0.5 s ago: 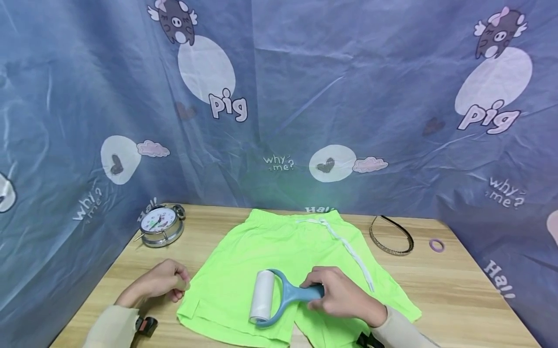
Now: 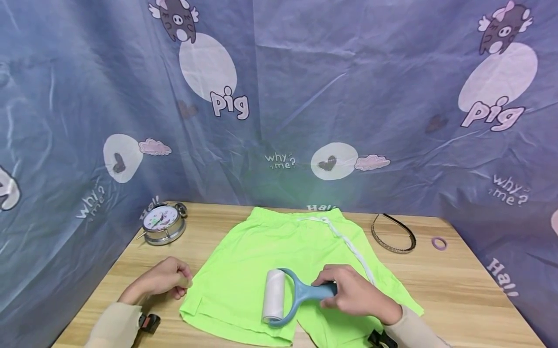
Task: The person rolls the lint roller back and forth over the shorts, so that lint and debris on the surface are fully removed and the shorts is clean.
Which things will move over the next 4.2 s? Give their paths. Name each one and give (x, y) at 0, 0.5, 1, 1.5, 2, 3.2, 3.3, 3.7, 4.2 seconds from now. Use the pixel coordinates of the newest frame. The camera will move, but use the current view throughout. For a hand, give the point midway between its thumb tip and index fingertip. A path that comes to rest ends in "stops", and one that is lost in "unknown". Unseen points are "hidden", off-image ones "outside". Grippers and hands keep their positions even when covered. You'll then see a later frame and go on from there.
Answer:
blue-handled lint roller: (296, 294) (308, 296) (324, 299) (340, 301) (368, 305) (444, 324) (448, 326) (458, 301) (467, 274)
right hand: (323, 304) (337, 306) (351, 307) (368, 309) (400, 316) (475, 336) (479, 338) unknown

